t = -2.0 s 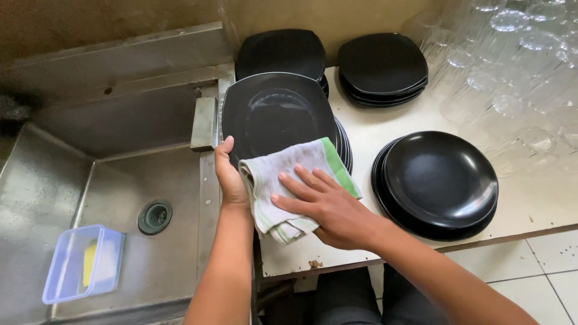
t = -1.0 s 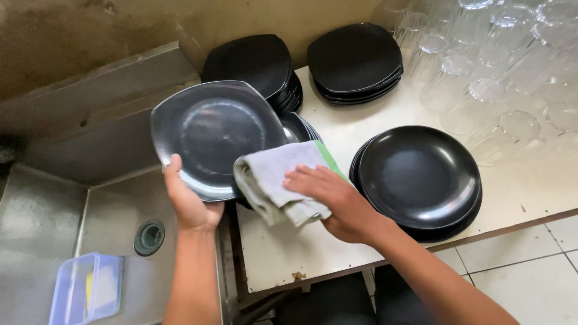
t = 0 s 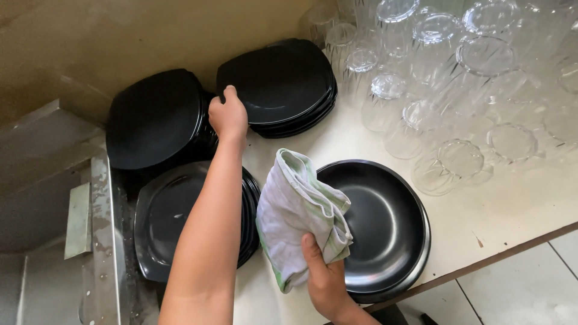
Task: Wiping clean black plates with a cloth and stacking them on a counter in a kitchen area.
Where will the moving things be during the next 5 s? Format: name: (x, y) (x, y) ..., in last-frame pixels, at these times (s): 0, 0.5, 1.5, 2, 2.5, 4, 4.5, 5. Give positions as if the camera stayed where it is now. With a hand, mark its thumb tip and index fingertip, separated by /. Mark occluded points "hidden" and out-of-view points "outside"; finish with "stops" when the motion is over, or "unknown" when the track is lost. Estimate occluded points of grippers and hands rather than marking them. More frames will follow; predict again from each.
white cloth with green edge: (300, 215) (303, 215) (311, 212) (312, 212) (319, 199) (187, 165) (158, 271) (166, 281)
black square plate: (154, 118) (154, 118) (154, 118) (155, 121) (132, 160) (179, 251) (164, 206) (155, 221)
left hand: (227, 87)/(230, 98) (293, 121)/(227, 91) (170, 150)/(165, 159) (135, 160)/(145, 171) (100, 207)/(109, 185) (68, 256)/(138, 219) (95, 239)/(130, 232) (91, 259)/(109, 264)
right hand: (308, 237)/(314, 207) (312, 237)/(319, 209) (320, 231)/(342, 196) (320, 230)/(340, 193) (343, 204)/(326, 176) (167, 199)/(163, 155) (176, 319)/(122, 300) (190, 323)/(134, 309)

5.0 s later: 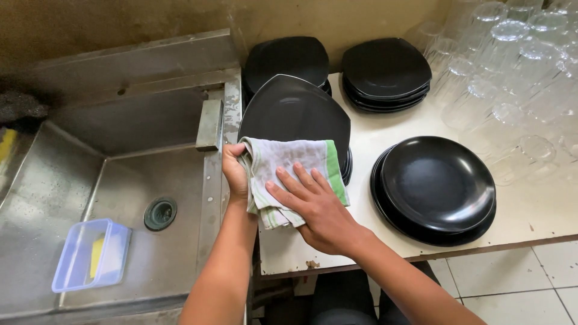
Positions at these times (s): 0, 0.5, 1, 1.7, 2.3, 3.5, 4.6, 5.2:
white cloth with green edge: (291, 176) (321, 109) (282, 174) (285, 147) (272, 115) (276, 158) (304, 132) (273, 149)
black square plate: (294, 129) (296, 137) (282, 129) (294, 138) (298, 135) (278, 136) (281, 134) (290, 136)
left hand: (248, 140)/(258, 148) (256, 135)/(272, 128) (238, 135)/(251, 139) (212, 117)/(265, 110) (235, 122)/(264, 114) (223, 126)/(253, 121) (224, 129)/(252, 118) (207, 130)/(247, 131)
right hand: (295, 217)/(266, 187) (314, 136)/(314, 108) (289, 216)/(262, 179) (285, 190)/(255, 155) (260, 150)/(250, 112) (280, 193)/(262, 160) (296, 163)/(291, 132) (274, 190)/(242, 160)

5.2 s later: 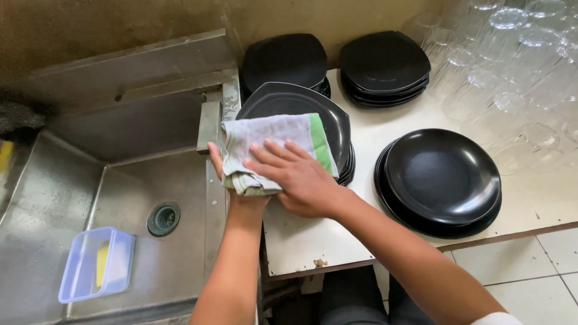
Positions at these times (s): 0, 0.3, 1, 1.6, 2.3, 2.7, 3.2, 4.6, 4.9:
white cloth with green edge: (275, 149) (294, 180) (387, 156) (413, 138) (420, 149) (421, 138) (415, 144) (300, 158) (300, 127)
black square plate: (292, 135) (279, 127) (340, 68) (376, 64) (383, 59) stops
black square plate: (284, 62) (284, 62) (284, 62) (284, 62) (284, 62) (282, 67) (280, 69) (303, 129) (318, 132)
left hand: (208, 133)/(248, 131) (234, 137)/(239, 131) (303, 79)/(300, 90) (350, 76)/(326, 78) (376, 88)/(343, 71) (264, 87)/(254, 109) (258, 94)/(252, 99) (228, 123)/(274, 113) (248, 126)/(287, 113)
right hand: (278, 190)/(244, 162) (301, 218)/(273, 197) (408, 194)/(392, 184) (438, 165)/(418, 146) (428, 171)/(441, 150) (449, 132)/(429, 126) (443, 136)/(421, 132) (303, 203)/(272, 174) (296, 164)/(272, 129)

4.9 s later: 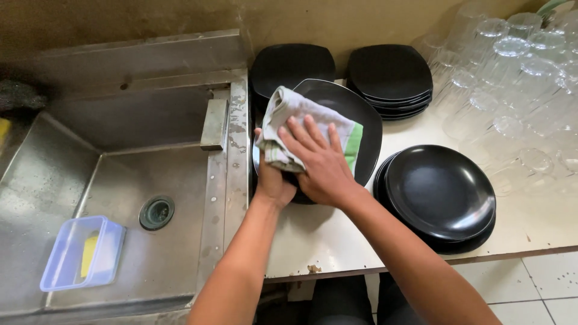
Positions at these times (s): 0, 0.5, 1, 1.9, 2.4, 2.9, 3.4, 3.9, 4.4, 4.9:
white cloth with green edge: (307, 131) (304, 128) (323, 145) (295, 136) (349, 112) (318, 143) (299, 122) (292, 119) (365, 117) (384, 163)
black square plate: (325, 137) (317, 137) (301, 129) (314, 135) (306, 133) (300, 128) (323, 142) (312, 133) (284, 113) (330, 72)
left hand: (257, 125)/(296, 116) (246, 127)/(284, 114) (257, 120)/(282, 115) (247, 118)/(283, 118) (259, 125)/(280, 123) (251, 122)/(282, 114) (276, 123)/(308, 120) (272, 126)/(291, 122) (235, 126)/(247, 116) (291, 64)/(297, 67)
right hand: (300, 167)/(280, 130) (298, 171)/(272, 132) (321, 179)/(308, 144) (282, 173)/(267, 136) (339, 151)/(335, 111) (307, 174)/(306, 141) (282, 153)/(282, 119) (276, 150)/(269, 119) (363, 135)/(359, 122) (387, 155)/(383, 155)

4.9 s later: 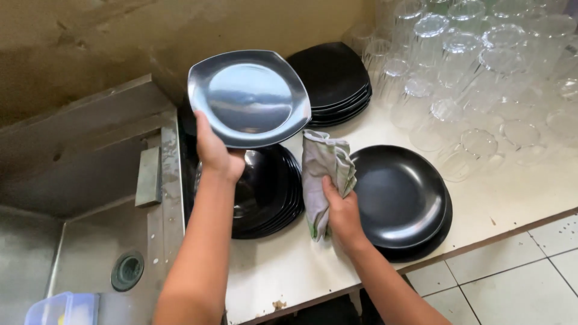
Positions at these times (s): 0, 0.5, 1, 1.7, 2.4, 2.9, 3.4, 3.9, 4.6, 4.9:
white cloth with green edge: (325, 181) (323, 184) (322, 183) (329, 182) (348, 152) (251, 145) (234, 197) (259, 139) (267, 159) (230, 157)
black square plate: (249, 98) (320, 74) (324, 77) stops
black square plate: (219, 95) (219, 95) (219, 95) (222, 103) (223, 146) (265, 185) (232, 180) (246, 199) (217, 179) (236, 182)
left hand: (196, 105)/(215, 101) (286, 80)/(294, 85) (317, 91)/(284, 87) (208, 130)/(202, 144) (180, 168)/(189, 152) (176, 174)/(219, 165) (166, 172)/(215, 159) (180, 177)/(223, 160) (171, 185)/(193, 171) (155, 178)/(203, 152)
right hand: (323, 173)/(326, 169) (326, 185)/(317, 177) (326, 187)/(316, 178) (330, 185)/(327, 170) (373, 138)/(349, 126) (233, 179)/(222, 144) (246, 238)/(208, 215) (245, 168)/(236, 131) (270, 190)/(254, 160) (230, 193)/(203, 160)

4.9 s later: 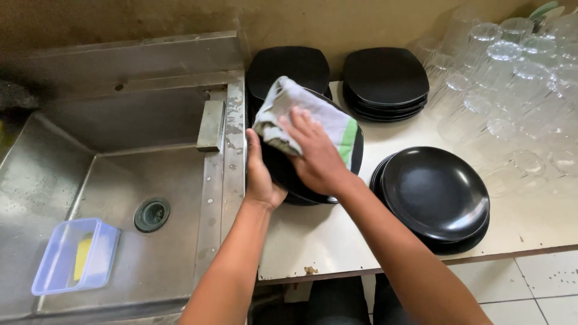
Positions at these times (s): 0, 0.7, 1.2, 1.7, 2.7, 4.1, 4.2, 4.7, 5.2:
white cloth with green edge: (303, 122) (323, 100) (289, 159) (341, 100) (356, 94) (410, 151) (410, 149) (415, 145) (411, 149)
black square plate: (309, 144) (298, 138) (301, 129) (307, 142) (310, 138) (381, 73) (383, 74) (389, 74) (389, 74)
left hand: (248, 118)/(286, 109) (257, 125)/(279, 114) (241, 124)/(276, 109) (256, 127)/(293, 115) (279, 146)/(293, 128) (350, 83)/(329, 79) (352, 83)/(332, 78) (300, 91)/(293, 98) (266, 104)/(271, 112)
right hand: (293, 156)/(279, 119) (301, 121)/(302, 97) (272, 194)/(266, 161) (318, 111)/(328, 88) (339, 116)/(346, 91) (426, 151)/(414, 147) (426, 149)/(412, 146) (426, 139)/(428, 141) (423, 145)/(427, 144)

